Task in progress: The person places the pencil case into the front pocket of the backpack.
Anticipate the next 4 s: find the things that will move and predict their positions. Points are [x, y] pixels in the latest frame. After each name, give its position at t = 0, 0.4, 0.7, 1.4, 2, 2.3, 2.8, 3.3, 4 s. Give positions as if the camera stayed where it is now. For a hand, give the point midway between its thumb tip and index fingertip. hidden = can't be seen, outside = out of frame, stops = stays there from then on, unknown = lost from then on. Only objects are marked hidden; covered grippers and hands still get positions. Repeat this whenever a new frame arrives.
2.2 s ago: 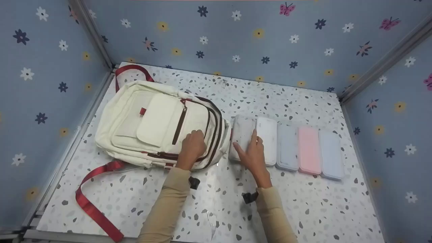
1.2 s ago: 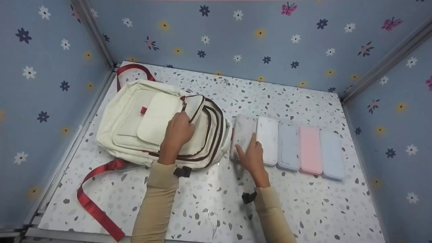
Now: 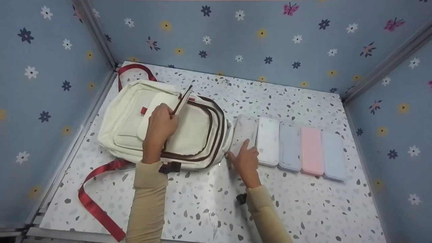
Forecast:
pale mauve-gray pencil case: [243, 138] [243, 137] [244, 138] [247, 134] [249, 132] [249, 128] [246, 124] [238, 122] [219, 124]
right hand: [234, 143] [232, 144] [232, 145] [242, 142] [247, 139] [249, 136] [247, 133] [241, 131] [225, 134]

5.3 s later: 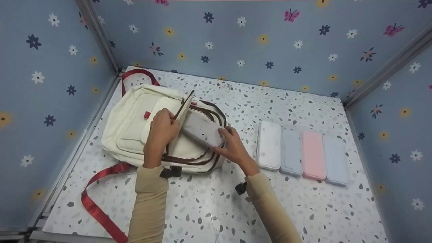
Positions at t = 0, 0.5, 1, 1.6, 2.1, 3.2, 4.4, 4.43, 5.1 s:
pale mauve-gray pencil case: [203, 130] [198, 127] [194, 126] [192, 124] [191, 124] [192, 122] [186, 125] stops
right hand: [211, 135] [206, 131] [203, 128] [201, 126] [198, 125] [201, 123] [190, 123] [190, 123] [199, 118]

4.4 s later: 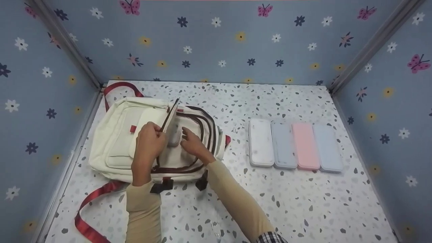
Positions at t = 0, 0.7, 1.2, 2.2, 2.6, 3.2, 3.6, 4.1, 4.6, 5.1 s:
right hand: [178, 130] [185, 124] [191, 123] [209, 120] [218, 121] [232, 125] [242, 131] [250, 136] [256, 141] [255, 145]

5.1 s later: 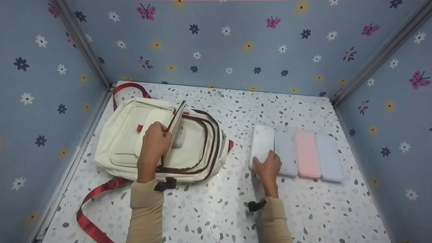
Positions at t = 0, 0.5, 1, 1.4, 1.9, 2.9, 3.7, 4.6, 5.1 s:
white pencil case: [263, 148] [261, 148] [261, 147] [261, 145] [262, 143] [261, 133] [248, 131] [228, 136] [217, 142]
right hand: [258, 151] [253, 154] [254, 155] [256, 153] [257, 151] [258, 144] [250, 142] [236, 145] [226, 149]

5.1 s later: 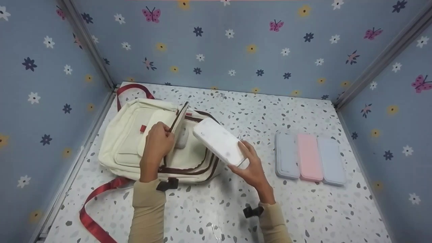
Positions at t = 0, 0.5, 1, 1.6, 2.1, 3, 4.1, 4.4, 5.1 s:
white pencil case: [220, 143] [208, 154] [200, 163] [196, 162] [189, 157] [180, 153] [177, 152] stops
right hand: [229, 150] [217, 158] [211, 165] [206, 162] [199, 155] [189, 150] [183, 149] unknown

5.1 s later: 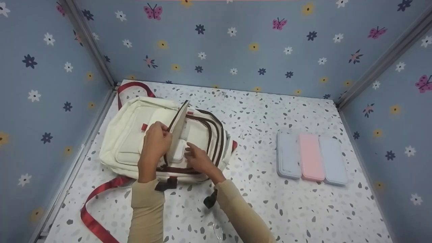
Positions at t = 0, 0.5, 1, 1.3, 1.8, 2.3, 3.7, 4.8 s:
right hand: [183, 146] [189, 143] [205, 140] [214, 140] [230, 144] [252, 148] [283, 164] [283, 162]

